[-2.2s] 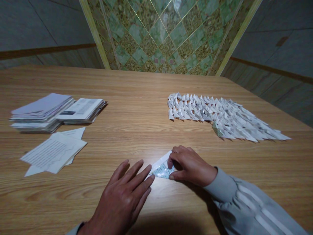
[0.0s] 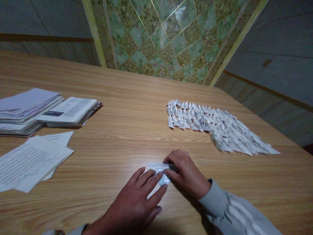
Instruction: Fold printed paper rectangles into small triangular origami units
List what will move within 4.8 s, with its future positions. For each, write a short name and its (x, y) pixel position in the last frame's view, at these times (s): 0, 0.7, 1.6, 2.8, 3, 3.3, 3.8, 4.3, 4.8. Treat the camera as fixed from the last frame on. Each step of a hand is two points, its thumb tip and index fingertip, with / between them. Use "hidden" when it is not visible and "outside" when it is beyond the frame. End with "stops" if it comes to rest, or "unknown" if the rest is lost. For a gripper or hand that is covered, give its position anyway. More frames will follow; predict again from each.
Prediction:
folded blue and red printed paper: (162, 173) (159, 172) (162, 173) (162, 172) (162, 172) (160, 171) (160, 178) (159, 164) (160, 162)
left hand: (160, 203)/(167, 188) (158, 198)/(167, 188) (151, 198)/(166, 179) (153, 165)/(155, 162) (154, 167)/(153, 165) (155, 168)/(154, 168) (156, 168)/(162, 161) (158, 164)/(155, 168) (155, 166)/(154, 170)
right hand: (165, 170)/(165, 168) (161, 172)/(163, 177) (167, 181)/(163, 176) (176, 176)/(173, 175) (174, 168)/(174, 171) (163, 166)/(164, 159) (164, 174)/(167, 171) (161, 162)/(162, 164) (164, 171)/(162, 170)

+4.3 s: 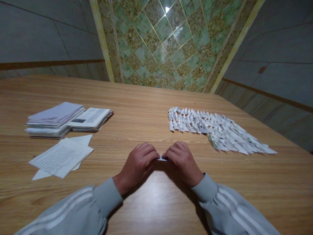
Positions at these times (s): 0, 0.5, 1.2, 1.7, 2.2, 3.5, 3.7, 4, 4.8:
folded blue and red printed paper: (161, 159) (162, 159) (163, 160) (162, 159) (165, 159) (164, 162) (163, 168) (161, 169) (160, 171)
left hand: (160, 158)/(158, 162) (158, 162)/(157, 166) (156, 163)/(155, 165) (154, 162)/(151, 164) (161, 168)/(164, 165) (165, 162)/(162, 168) (162, 161)/(163, 168) (158, 159)/(158, 167) (156, 161)/(158, 168)
right hand: (162, 156)/(164, 159) (166, 167)/(164, 166) (170, 163)/(172, 165) (169, 162)/(173, 163) (170, 162)/(172, 159) (165, 162)/(166, 166) (165, 161)/(167, 169) (165, 161)/(167, 170) (160, 165)/(160, 174)

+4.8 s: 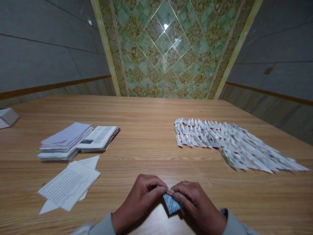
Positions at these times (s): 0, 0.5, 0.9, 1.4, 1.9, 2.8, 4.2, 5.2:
folded blue and red printed paper: (171, 202) (170, 192) (172, 197) (170, 190) (173, 198) (179, 177) (168, 176) (168, 181)
left hand: (166, 188)/(168, 196) (161, 179)/(160, 189) (170, 192)/(172, 196) (164, 182)/(166, 188) (165, 186)/(164, 195) (164, 178)/(166, 187) (174, 191)/(174, 177) (170, 192)/(172, 171)
right hand: (171, 194)/(171, 204) (178, 187)/(177, 199) (176, 194)/(175, 200) (180, 187)/(177, 193) (177, 191)/(176, 192) (184, 173)/(184, 184) (170, 183)/(172, 184) (173, 187)/(167, 176)

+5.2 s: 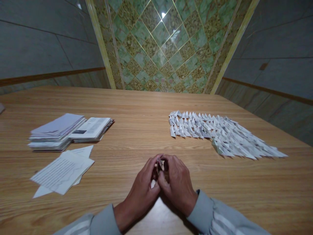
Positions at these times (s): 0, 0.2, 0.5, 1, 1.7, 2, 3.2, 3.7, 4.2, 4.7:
folded blue and red printed paper: (159, 166) (158, 168) (159, 167) (161, 169) (158, 171) (155, 173) (161, 178) (162, 179) (165, 176) (163, 175)
left hand: (161, 176)/(163, 158) (159, 176)/(164, 160) (155, 172)/(162, 163) (154, 170)/(159, 158) (156, 169)/(157, 161) (151, 172)/(152, 170) (159, 171)/(161, 177) (161, 170)/(160, 177) (159, 173)/(163, 168) (156, 170)/(161, 172)
right hand: (164, 172)/(159, 162) (164, 172)/(158, 163) (165, 170)/(160, 167) (166, 169)/(161, 164) (162, 171)/(157, 167) (170, 178)/(159, 163) (163, 167)/(166, 171) (164, 167)/(168, 173) (166, 163)/(170, 167) (165, 163)/(170, 169)

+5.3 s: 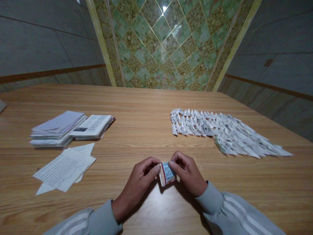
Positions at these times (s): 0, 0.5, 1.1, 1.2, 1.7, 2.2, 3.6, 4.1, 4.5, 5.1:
folded blue and red printed paper: (167, 174) (166, 175) (170, 178) (169, 179) (163, 178) (165, 165) (168, 177) (168, 183) (167, 183) (168, 177)
left hand: (161, 166)/(163, 171) (161, 165)/(160, 173) (164, 169)/(166, 172) (165, 170)/(164, 175) (160, 165)/(159, 174) (159, 162)/(157, 166) (167, 175)/(167, 177) (168, 177)/(167, 182) (166, 177)/(166, 183) (166, 170)/(165, 178)
right hand: (169, 162)/(173, 169) (167, 163)/(173, 170) (166, 164)/(171, 170) (165, 165)/(171, 171) (166, 166)/(174, 174) (171, 158)/(173, 165) (163, 171)/(168, 172) (164, 172)/(166, 175) (163, 170)/(166, 176) (168, 162)/(170, 168)

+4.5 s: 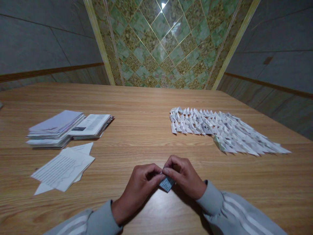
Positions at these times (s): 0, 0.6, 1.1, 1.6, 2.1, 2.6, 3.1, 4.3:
folded blue and red printed paper: (167, 181) (167, 175) (166, 173) (162, 168) (161, 169) (159, 164) (166, 164) (168, 173)
left hand: (165, 176)/(165, 182) (165, 169)/(164, 176) (168, 177)/(167, 179) (159, 169)/(160, 176) (158, 167)/(159, 172) (164, 172)/(167, 172) (164, 172)/(163, 177) (165, 176)/(165, 179)
right hand: (162, 169)/(166, 175) (167, 161)/(170, 167) (168, 161)/(170, 168) (164, 168)/(166, 171) (164, 168)/(166, 171) (164, 169)/(166, 169) (169, 158)/(174, 168) (170, 180)/(169, 176)

